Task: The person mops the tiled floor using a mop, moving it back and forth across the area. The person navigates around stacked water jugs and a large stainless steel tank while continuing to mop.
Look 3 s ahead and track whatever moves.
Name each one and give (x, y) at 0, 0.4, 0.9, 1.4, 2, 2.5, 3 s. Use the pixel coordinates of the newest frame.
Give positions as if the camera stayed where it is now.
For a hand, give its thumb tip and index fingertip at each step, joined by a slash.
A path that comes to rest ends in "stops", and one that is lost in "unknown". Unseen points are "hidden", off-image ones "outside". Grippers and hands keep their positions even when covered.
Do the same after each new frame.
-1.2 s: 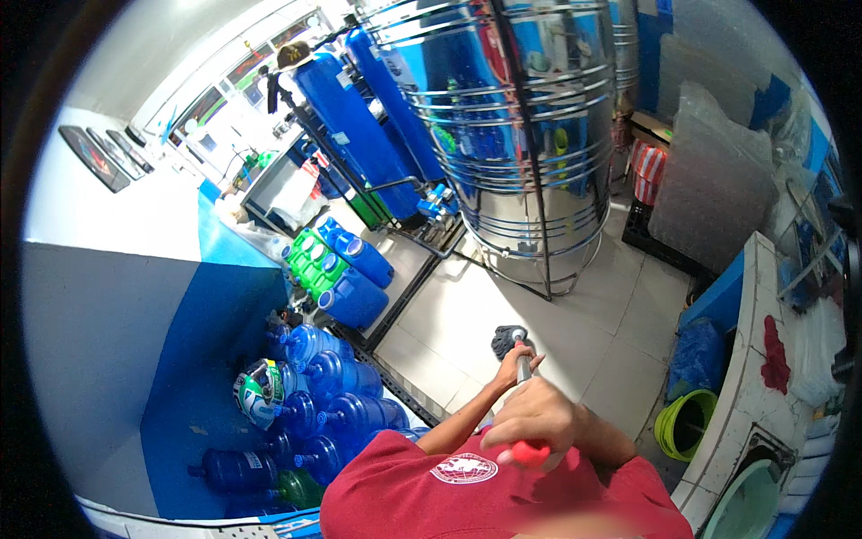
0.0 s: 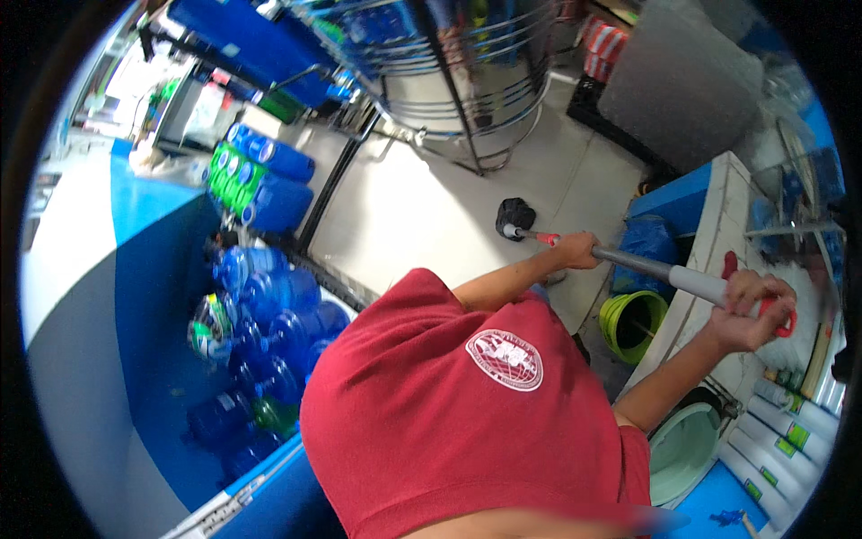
mop with gray and red handle: (620, 257) (514, 266) (320, 211) (257, 154) (222, 121) (202, 115) (259, 89)
left hand: (597, 262)/(591, 255) (494, 271)/(496, 260) (387, 212)/(375, 199) (320, 166)/(306, 154) (190, 161)/(192, 159) (255, 120)/(258, 106) (255, 103)/(258, 96)
right hand: (787, 305)/(766, 281) (634, 276)/(623, 281) (354, 224)/(368, 230) (274, 124)/(284, 131) (227, 82)/(236, 82) (122, 106)/(136, 99) unknown

